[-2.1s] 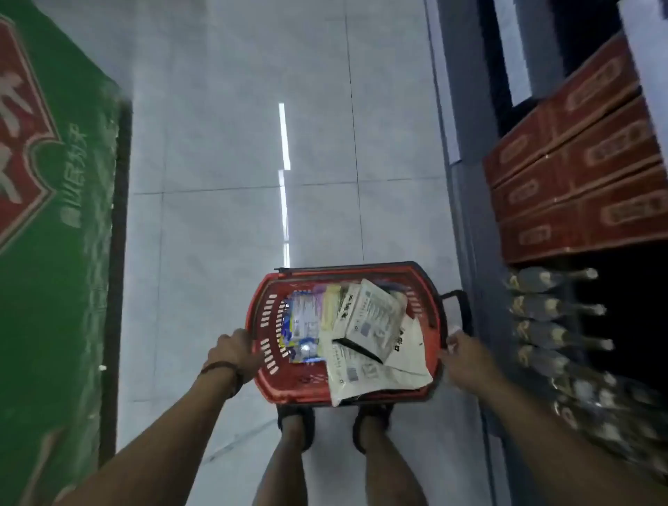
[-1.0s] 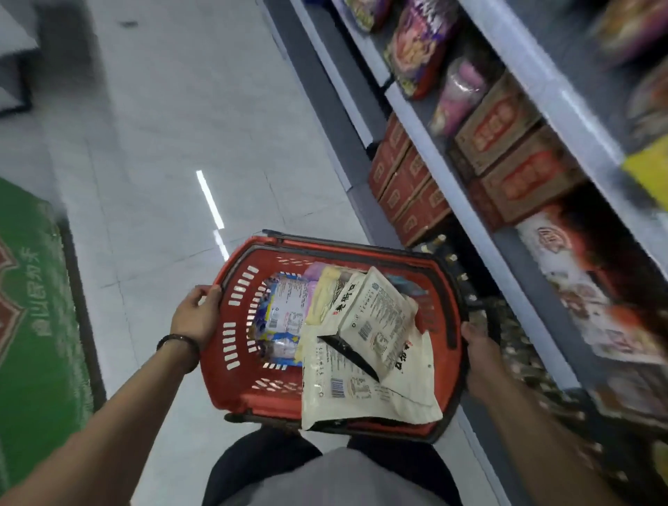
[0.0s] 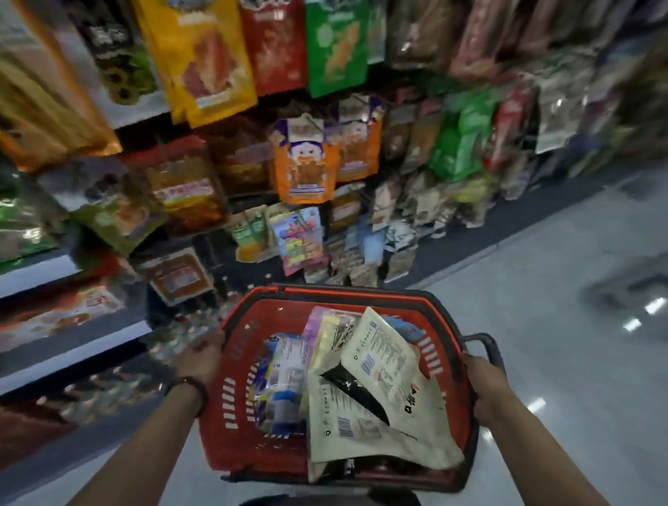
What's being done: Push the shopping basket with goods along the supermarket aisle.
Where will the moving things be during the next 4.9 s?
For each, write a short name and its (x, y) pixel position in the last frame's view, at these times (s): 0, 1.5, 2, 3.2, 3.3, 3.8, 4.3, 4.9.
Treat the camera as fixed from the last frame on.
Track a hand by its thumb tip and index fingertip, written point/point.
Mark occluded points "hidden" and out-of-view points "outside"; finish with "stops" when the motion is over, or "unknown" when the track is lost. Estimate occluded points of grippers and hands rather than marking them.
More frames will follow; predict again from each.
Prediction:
red shopping basket: (339, 386) outside outside (644, 146) (638, 150) (637, 167) (609, 201) (611, 205)
left hand: (224, 325)/(229, 345) (600, 161)/(600, 171) (622, 130)/(614, 141) (594, 142)/(589, 153) (598, 142)/(593, 150) (620, 165)/(610, 173) (585, 205)/(576, 207) (595, 204)/(580, 206)
right hand: (456, 354)/(446, 368) outside outside outside (666, 132)/(662, 141) (648, 151)/(645, 158) (625, 183)/(622, 185) (624, 190)/(621, 192)

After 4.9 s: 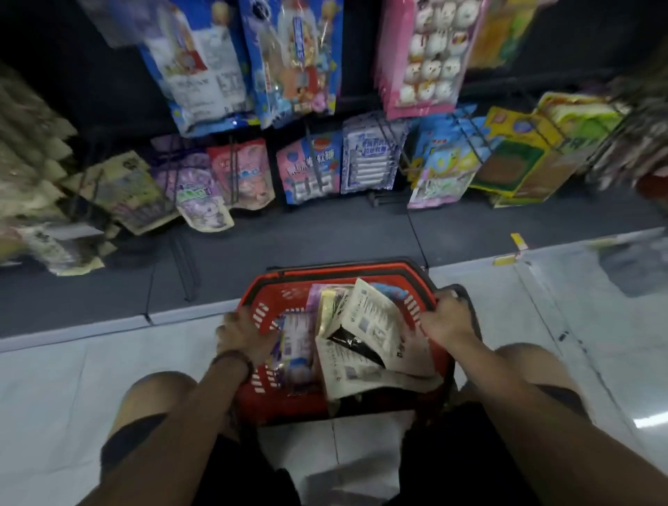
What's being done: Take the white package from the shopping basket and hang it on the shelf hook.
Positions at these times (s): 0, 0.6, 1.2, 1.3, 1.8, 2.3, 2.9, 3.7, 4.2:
white snack package: (371, 323) (369, 325) (379, 324) (380, 324) (359, 320) (350, 257) (335, 182) (165, 32) outside
left hand: (277, 329)/(250, 318) (355, 333)/(340, 321) (372, 310)/(355, 311) (374, 308)/(356, 308) (338, 318)/(325, 320) (336, 305)/(324, 283) (227, 69)/(248, 80) outside unknown
right hand: (414, 309)/(427, 307) (383, 354)/(384, 336) (364, 353)/(365, 330) (364, 355)/(365, 327) (365, 339)/(381, 321) (426, 221)/(402, 230) (383, 50)/(352, 91) unknown

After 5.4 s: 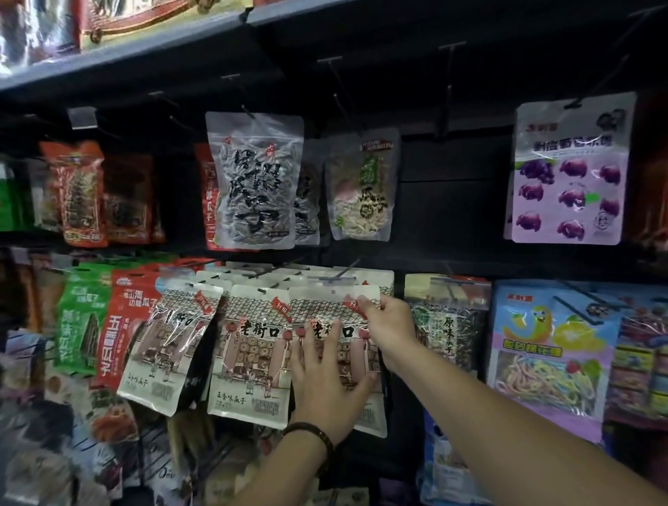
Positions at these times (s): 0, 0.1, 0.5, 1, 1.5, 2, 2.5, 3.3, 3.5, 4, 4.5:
white snack package: (339, 357) (340, 357) (343, 348) stops
left hand: (374, 369)/(335, 316) (379, 374)/(339, 316) (381, 372)/(347, 314) (404, 414)/(377, 369) outside outside outside outside outside outside outside
right hand: (362, 295)/(361, 300) (364, 296)/(362, 304) (365, 289)/(372, 297) (389, 361)/(397, 346) outside outside outside outside outside outside outside

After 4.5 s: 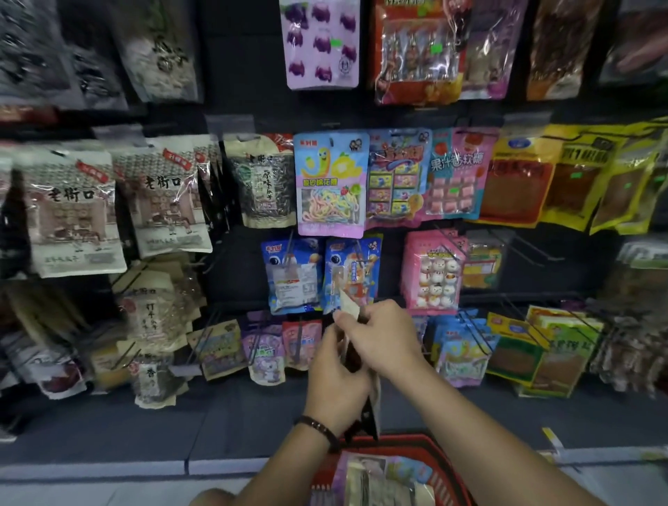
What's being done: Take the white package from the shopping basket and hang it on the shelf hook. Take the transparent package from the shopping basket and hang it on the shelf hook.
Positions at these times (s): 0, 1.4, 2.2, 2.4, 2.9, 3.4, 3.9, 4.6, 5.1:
white snack package: (360, 370) (151, 219) (148, 205) (146, 203) (145, 205) (160, 208) stops
transparent sunflower seed package: (381, 488) hidden hidden hidden hidden hidden hidden (384, 489) (391, 475)
left hand: (372, 353)/(364, 327) (166, 214)/(135, 184) (201, 222)/(149, 171) (194, 222)/(142, 167) (195, 222)/(142, 167) (203, 225)/(159, 170) (242, 290)/(239, 277) (362, 505)/outside (389, 478)/(358, 486)
right hand: (335, 310)/(355, 339) (164, 161)/(178, 176) (158, 148)/(170, 166) (146, 143)/(157, 160) (150, 143)/(164, 164) (167, 149)/(184, 165) (238, 261)/(243, 259) outside outside

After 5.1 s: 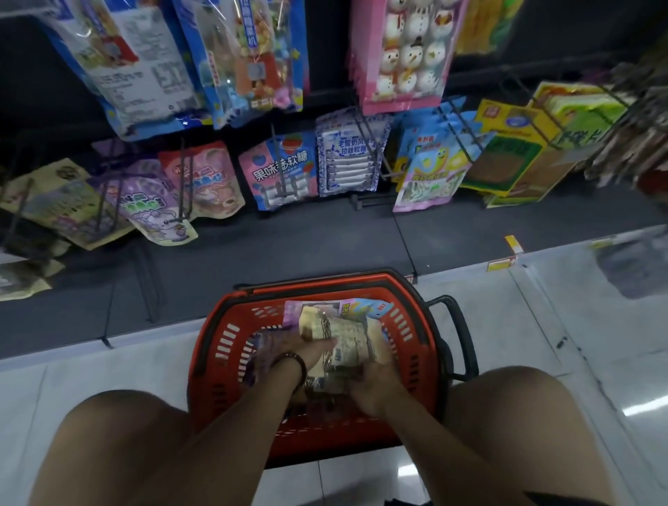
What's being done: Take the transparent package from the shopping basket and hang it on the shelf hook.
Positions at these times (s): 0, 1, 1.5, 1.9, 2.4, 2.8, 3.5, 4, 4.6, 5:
transparent sunflower seed package: (342, 344) (324, 292) (264, 291) (212, 243) (49, 51) outside outside outside outside outside
transparent sunflower seed package: (313, 441) (313, 441) (313, 441) (313, 441) (313, 441) (313, 441) (313, 441) (313, 441) (313, 441) (334, 383)
left hand: (341, 334)/(306, 340) (306, 416)/(252, 373) (177, 354)/(187, 311) outside unknown
right hand: (340, 378)/(347, 373) (300, 376)/(317, 350) (254, 322)/(296, 266) (80, 136)/(154, 195) unknown

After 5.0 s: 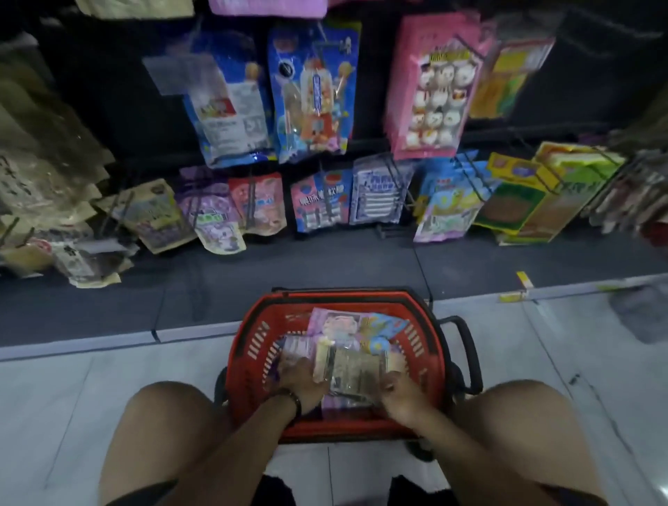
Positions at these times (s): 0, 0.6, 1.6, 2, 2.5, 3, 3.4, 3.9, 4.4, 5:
transparent sunflower seed package: (357, 372) (360, 355) (358, 354) (324, 373) (318, 375) (211, 280) outside hidden hidden outside
left hand: (334, 381)/(316, 379) (348, 351)/(318, 356) (348, 400)/(325, 370) (358, 411)/(332, 355) (328, 365)/(313, 336) (205, 182)/(234, 203) outside outside outside outside
right hand: (369, 393)/(365, 393) (374, 352)/(384, 343) (368, 358)/(360, 353) (340, 385)/(341, 371) (350, 352)/(369, 326) (312, 177)/(310, 203) outside outside outside outside

